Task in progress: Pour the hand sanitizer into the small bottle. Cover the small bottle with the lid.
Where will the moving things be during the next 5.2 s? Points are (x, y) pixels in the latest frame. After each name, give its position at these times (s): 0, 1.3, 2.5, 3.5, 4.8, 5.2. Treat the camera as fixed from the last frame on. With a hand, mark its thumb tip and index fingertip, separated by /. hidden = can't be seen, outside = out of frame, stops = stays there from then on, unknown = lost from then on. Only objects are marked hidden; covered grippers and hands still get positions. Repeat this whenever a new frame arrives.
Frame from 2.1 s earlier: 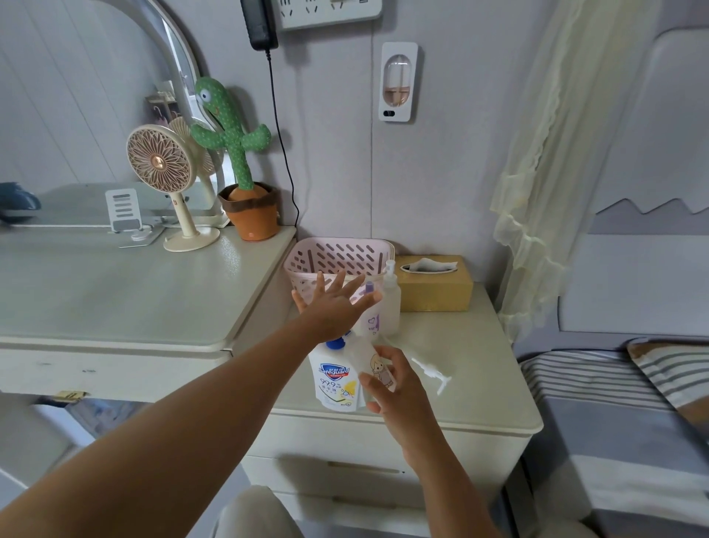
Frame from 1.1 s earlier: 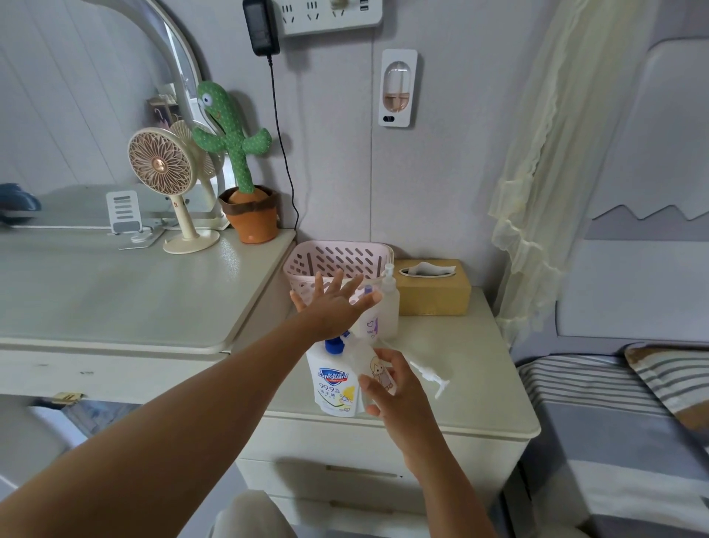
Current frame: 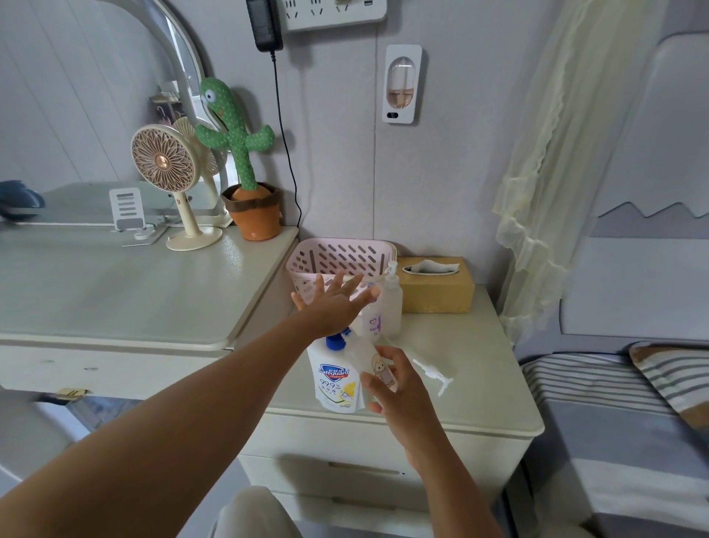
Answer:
white sanitizer bottle with blue pump: (336, 377) (330, 349) (325, 333) stops
small clear bottle: (373, 364) (372, 339) (390, 357) (385, 372) stops
white pump lid with tube: (433, 374) (433, 374) hidden (442, 384) (437, 378) (451, 339)
left hand: (375, 289)/(361, 272) (356, 256)/(342, 239) (389, 331)/(391, 332) (398, 366)/(380, 349) stops
right hand: (362, 371)/(370, 348) (362, 342)/(371, 323) (379, 365)/(393, 331) (447, 393)/(446, 378) (440, 377)/(432, 368) (447, 342)/(451, 334)

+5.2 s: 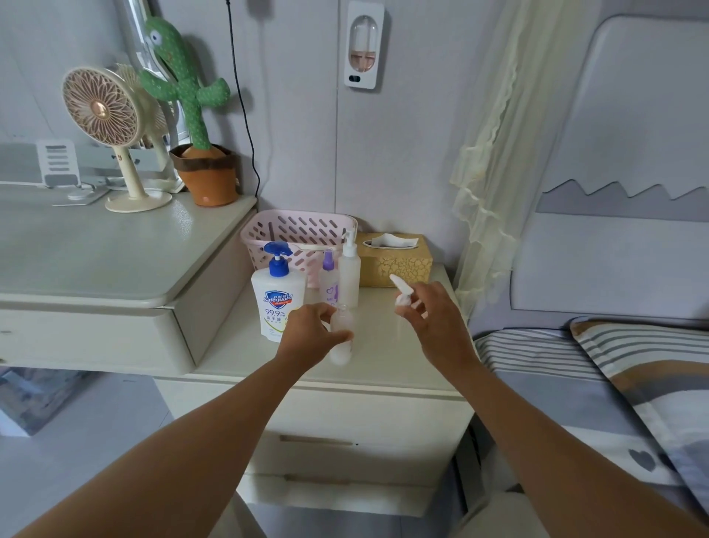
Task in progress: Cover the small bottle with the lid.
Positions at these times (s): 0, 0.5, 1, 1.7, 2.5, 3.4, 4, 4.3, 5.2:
white pump lid with tube: (403, 296) (400, 246) (371, 244) (347, 293) (346, 298) (346, 299) (348, 300) stops
left hand: (353, 330)/(335, 312) (353, 331)/(336, 311) (353, 332)/(337, 315) (353, 333)/(340, 314) (355, 334)/(344, 317) stops
right hand: (399, 301)/(404, 294) (394, 251)/(394, 246) (365, 251)/(369, 252) (342, 300)/(350, 293) (337, 306)/(343, 291) (336, 306)/(344, 299) (335, 316)/(347, 296) (334, 311)/(351, 299) (342, 313)/(346, 303)

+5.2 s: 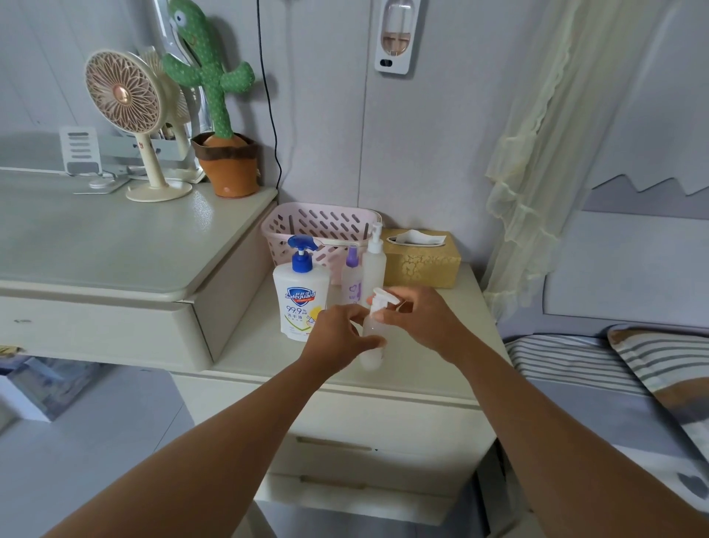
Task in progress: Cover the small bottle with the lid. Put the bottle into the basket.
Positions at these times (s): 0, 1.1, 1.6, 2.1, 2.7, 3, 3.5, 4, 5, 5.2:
white sanitizer bottle with blue pump: (300, 296) (300, 296) (300, 296) (300, 296) (300, 296) (300, 296) (300, 296) (294, 303) (290, 183) (291, 198)
small clear bottle: (372, 341) (375, 341) (374, 340) (374, 339) (371, 337) (374, 337) (343, 333) (348, 332) (320, 259) (316, 241)
white pump lid with tube: (380, 301) (380, 300) (377, 299) (378, 298) (373, 297) (377, 296) (346, 291) (351, 291) (338, 214) (337, 197)
left hand: (387, 338)/(373, 318) (390, 338)/(377, 319) (388, 337)/(374, 320) (389, 335)/(375, 321) (384, 329)/(365, 309) (382, 325)/(366, 298) (302, 251)/(280, 226) (308, 255)/(304, 243) (271, 155)/(277, 136) (277, 171)/(283, 158)
right hand: (370, 314)/(373, 303) (369, 313)/(383, 311) (365, 313)/(382, 310) (372, 310)/(385, 310) (383, 306)/(376, 305) (367, 306)/(383, 304) (337, 303)/(352, 299) (348, 299)/(359, 302) (330, 226)/(349, 228) (331, 205)/(351, 212)

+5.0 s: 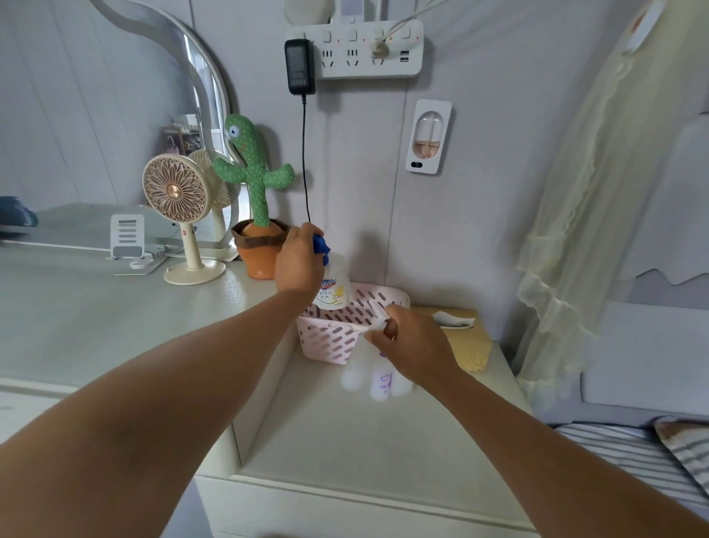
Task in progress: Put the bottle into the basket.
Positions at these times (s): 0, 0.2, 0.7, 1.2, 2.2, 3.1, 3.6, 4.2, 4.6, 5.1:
white sanitizer bottle with blue pump: (330, 283) (328, 291) (333, 305) (329, 304) (325, 305) (331, 305) stops
small clear bottle: (360, 362) (355, 341) (351, 314) (365, 292) (354, 308) stops
white pump lid with tube: (379, 318) (377, 299) (376, 279) (381, 260) (357, 287) stops
purple-capped spray bottle: (382, 377) (382, 377) (382, 377) (382, 377) (382, 377) (382, 377) (382, 377) (369, 373) (366, 373) (361, 372)
tall frosted bottle with white pump: (402, 378) (402, 378) (402, 378) (402, 378) (402, 378) (402, 378) (402, 378) (404, 362) (403, 363) (394, 297)
left hand: (312, 255)/(318, 237) (315, 265)/(320, 252) (328, 282)/(334, 270) (324, 280)/(332, 272) (322, 285)/(328, 269) (357, 317)/(350, 295) (395, 351)/(391, 332) (371, 351)/(372, 347) (368, 351)/(367, 347) (360, 351)/(358, 348)
right hand: (370, 329)/(391, 335) (371, 308)/(392, 317) (369, 287)/(386, 296) (376, 267)/(384, 269) (361, 294)/(366, 294) (421, 326)/(417, 323) (427, 354)/(433, 351) (399, 336)/(411, 325) (401, 334)/(408, 336) (395, 261)/(410, 263)

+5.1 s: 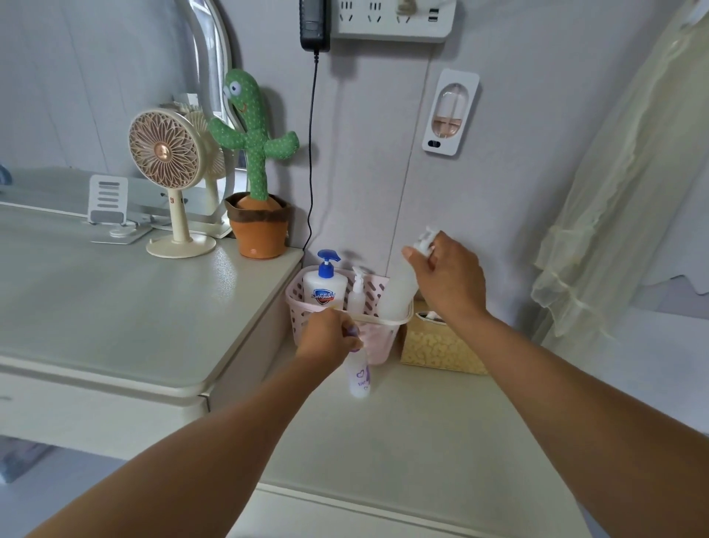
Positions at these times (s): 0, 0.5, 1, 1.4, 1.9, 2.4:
purple-capped spray bottle: (358, 366) (371, 321) (349, 298) (353, 301) (356, 306) (366, 307)
tall frosted bottle with white pump: (402, 284) (393, 285) (397, 296) (388, 304) stops
left hand: (358, 343)/(356, 339) (357, 291)/(353, 289) (342, 277)/(342, 274) (349, 282)/(352, 280) (353, 289)/(357, 283) (361, 292)/(367, 289)
right hand: (407, 243)/(423, 247) (399, 255)/(407, 256) (396, 271)/(403, 273) (381, 295)/(389, 284) (381, 293)/(390, 285) (378, 288)/(389, 285)

